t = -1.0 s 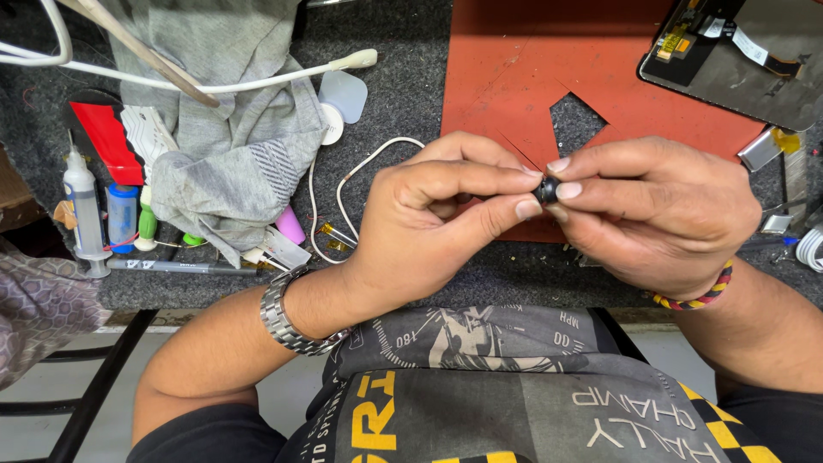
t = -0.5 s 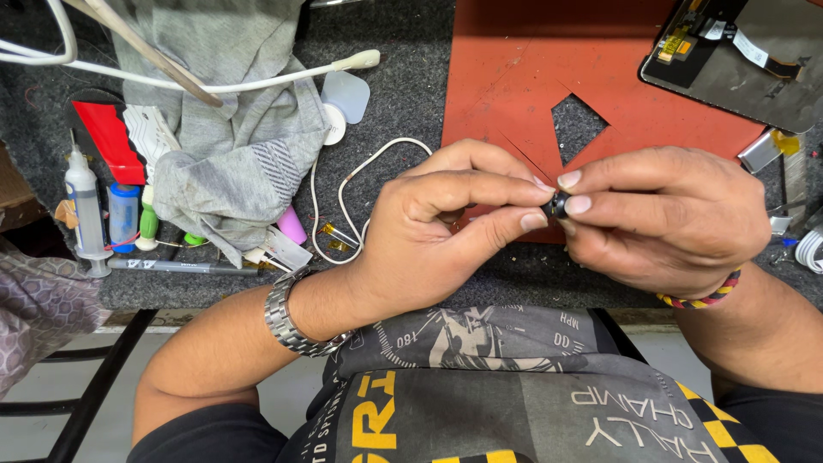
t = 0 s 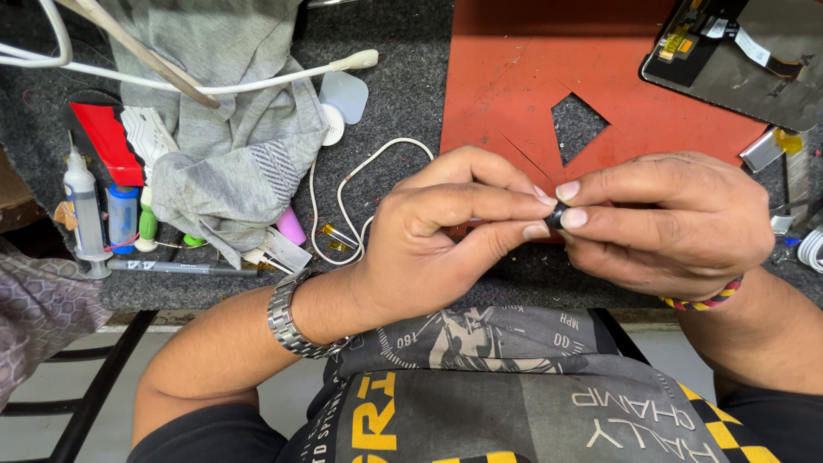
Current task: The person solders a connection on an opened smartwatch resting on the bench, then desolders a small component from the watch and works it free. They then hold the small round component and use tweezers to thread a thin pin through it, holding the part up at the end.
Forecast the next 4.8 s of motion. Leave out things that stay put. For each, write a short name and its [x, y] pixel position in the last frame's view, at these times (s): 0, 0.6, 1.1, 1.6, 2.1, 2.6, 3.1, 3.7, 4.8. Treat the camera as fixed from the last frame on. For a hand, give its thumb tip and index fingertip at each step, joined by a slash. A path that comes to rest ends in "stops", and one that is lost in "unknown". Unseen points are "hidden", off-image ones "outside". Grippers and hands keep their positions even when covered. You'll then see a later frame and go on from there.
small round black component: [557, 216] [556, 222] [549, 215] [536, 187] [531, 185] [528, 186] [529, 167] [547, 156] [495, 130]
left hand: [534, 230]/[541, 218] [530, 235]/[542, 223] [534, 227]/[538, 210] [520, 196]/[530, 180] [511, 183]/[525, 173] [508, 186]/[522, 176] [509, 176]/[521, 157] [512, 177]/[534, 141] [491, 157]/[493, 112]
right hand: [560, 222]/[574, 206] [558, 228]/[571, 212] [559, 226]/[566, 209] [552, 200]/[549, 179] [555, 195]/[549, 175] [547, 198]/[545, 178] [548, 176]/[555, 161] [570, 158]/[563, 145] [547, 265]/[559, 252]

